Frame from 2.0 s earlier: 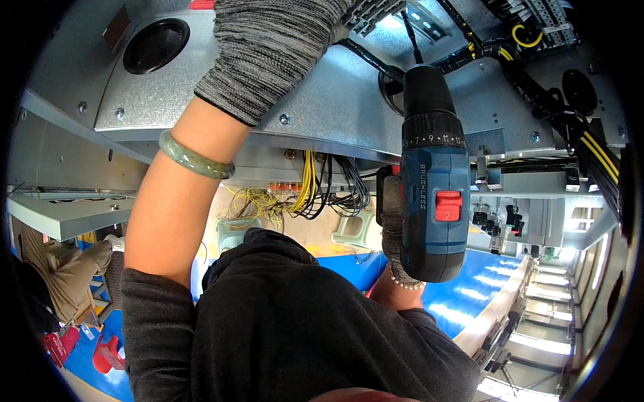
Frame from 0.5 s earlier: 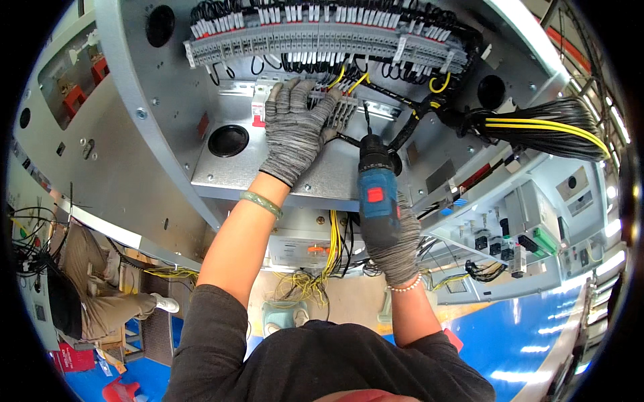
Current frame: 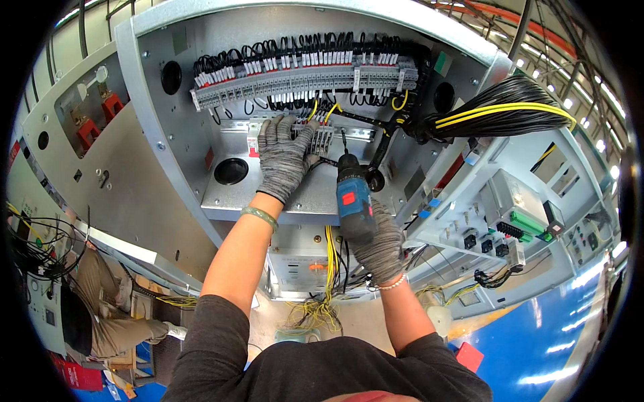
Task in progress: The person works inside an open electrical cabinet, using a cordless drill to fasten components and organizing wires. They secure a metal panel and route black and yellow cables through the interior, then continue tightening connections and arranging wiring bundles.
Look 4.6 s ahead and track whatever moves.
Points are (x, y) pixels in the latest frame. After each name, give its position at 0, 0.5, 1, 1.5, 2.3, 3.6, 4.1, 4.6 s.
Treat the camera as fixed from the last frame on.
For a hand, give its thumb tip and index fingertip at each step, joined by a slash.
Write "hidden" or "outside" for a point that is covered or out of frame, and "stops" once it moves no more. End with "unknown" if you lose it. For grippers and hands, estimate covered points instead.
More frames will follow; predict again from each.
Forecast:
blue cordless drill: (353, 199) (384, 261) (407, 290) (401, 288) (395, 305) (387, 294) (367, 305) (311, 263)
small metal screw: hidden hidden hidden hidden hidden (290, 251) (282, 246) (259, 184)
left hand: (316, 160)/(313, 124) (316, 155)/(314, 122) (288, 155)/(292, 125) (258, 213)/(259, 202) (296, 235)/(289, 228) (280, 251)/(287, 247) (275, 238)/(278, 239) (254, 178)/(254, 176)
right hand: (344, 226)/(361, 206) (364, 287)/(369, 270) (383, 308)/(387, 296) (380, 305)/(382, 294) (378, 321)/(380, 311) (367, 318)/(364, 305) (359, 313)/(355, 299) (315, 290)/(311, 257)

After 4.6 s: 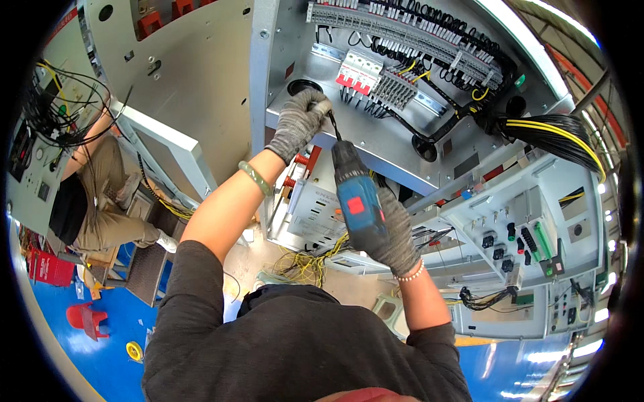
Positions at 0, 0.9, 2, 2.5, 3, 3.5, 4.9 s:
blue cordless drill: (357, 198) (317, 123) (310, 117) (312, 111) (312, 117) (312, 121) (313, 131)
small metal screw: (329, 112) hidden (327, 54) (327, 54) (328, 53) (331, 53) (338, 56)
left hand: (327, 104)/(326, 103) (338, 64)/(343, 57) (320, 137)/(310, 116) (324, 136)/(313, 111) (324, 147)/(310, 117) (320, 167)/(304, 126) (319, 184)/(312, 145)
right hand: (350, 227)/(361, 193) (316, 156)/(341, 122) (316, 146)/(337, 127) (313, 150)/(337, 127) (317, 152)/(339, 126) (308, 156)/(329, 128) (312, 169)/(331, 141)

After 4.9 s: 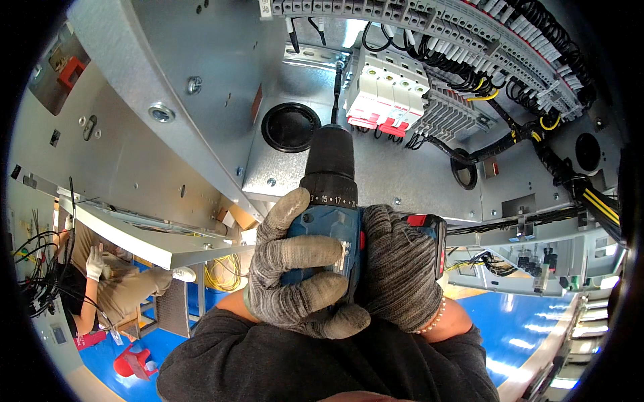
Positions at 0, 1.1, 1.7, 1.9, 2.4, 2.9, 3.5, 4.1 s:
left hand: (358, 317)/(347, 306) (372, 324)/(356, 298) (365, 327)/(372, 320) (363, 326)/(370, 319) (361, 323)/(365, 318) (366, 321)/(364, 317) (364, 327)/(350, 310) (371, 329)/(345, 291)

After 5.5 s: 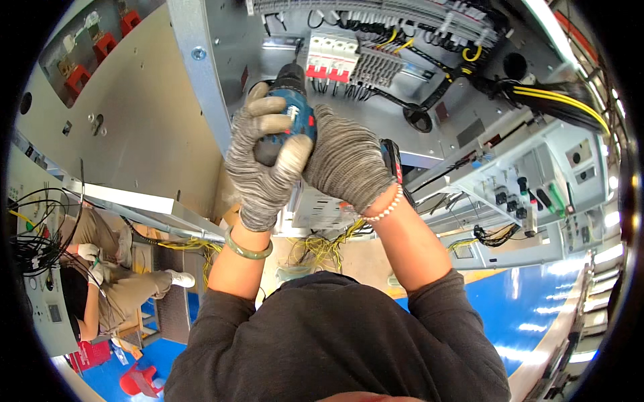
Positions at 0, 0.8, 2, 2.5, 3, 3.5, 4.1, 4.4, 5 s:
blue cordless drill: (290, 113) (317, 266) (349, 171) (374, 176) stops
long gray terminal block strip: (377, 6) (377, 6) (377, 6) (377, 6) (373, 9) outside (444, 21) hidden hidden
left hand: (309, 142)/(291, 126) (244, 241)/(222, 208) (295, 265)/(289, 255) (302, 134)/(282, 100) (322, 20)/(309, 20) outside outside outside outside
right hand: (303, 158)/(317, 136) (332, 271)/(327, 231) (345, 181)/(349, 146) (365, 195)/(364, 177) (401, 70)/(409, 48) (393, 57)/(406, 40) (373, 46)/(383, 24) (442, 85)/(444, 84) (449, 62)/(458, 64)

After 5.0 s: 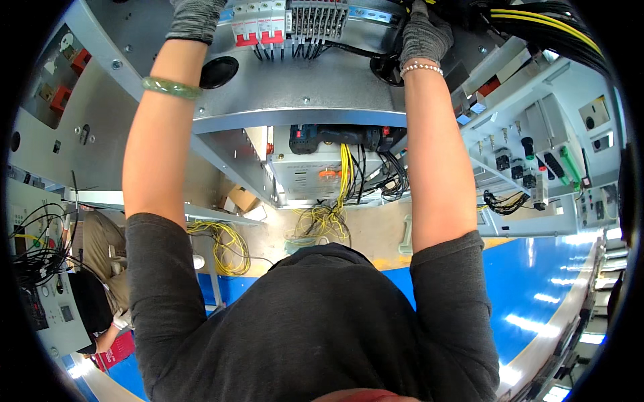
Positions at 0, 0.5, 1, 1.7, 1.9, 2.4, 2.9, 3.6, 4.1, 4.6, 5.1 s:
black and yellow wiring harness: (421, 4) (402, 27) (403, 33) (417, 11) (406, 5) (429, 1) (395, 31) stops
right hand: outside/(430, 3) (371, 61)/(400, 57) (371, 53)/(406, 47) (375, 51)/(411, 37) (363, 47)/(400, 33) (361, 7)/outside outside outside outside outside outside

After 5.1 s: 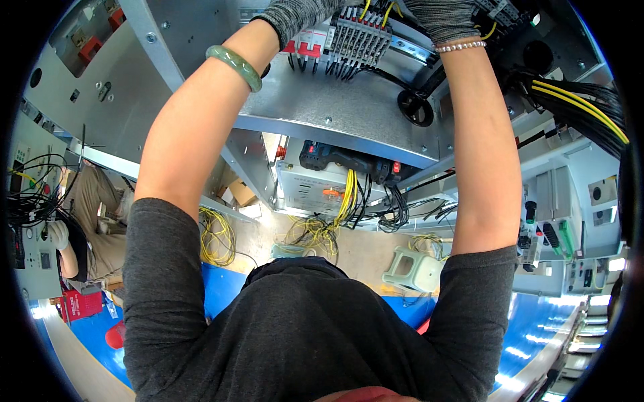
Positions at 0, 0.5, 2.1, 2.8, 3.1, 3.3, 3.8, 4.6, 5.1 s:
long gray terminal block strip: (495, 10) (485, 3) (492, 3) (492, 3) (493, 7) (495, 9) hidden hidden outside
black and yellow wiring harness: (435, 77) (435, 77) (435, 77) (435, 77) (435, 77) (435, 77) (435, 77) (471, 53) (468, 51)
left hand: (361, 1)/(349, 0) (357, 2)/outside (344, 2)/outside (353, 1)/outside (360, 0)/outside (365, 4)/outside outside outside outside
right hand: outside outside outside outside outside outside outside (415, 35)/(419, 25) (376, 19)/(398, 16)

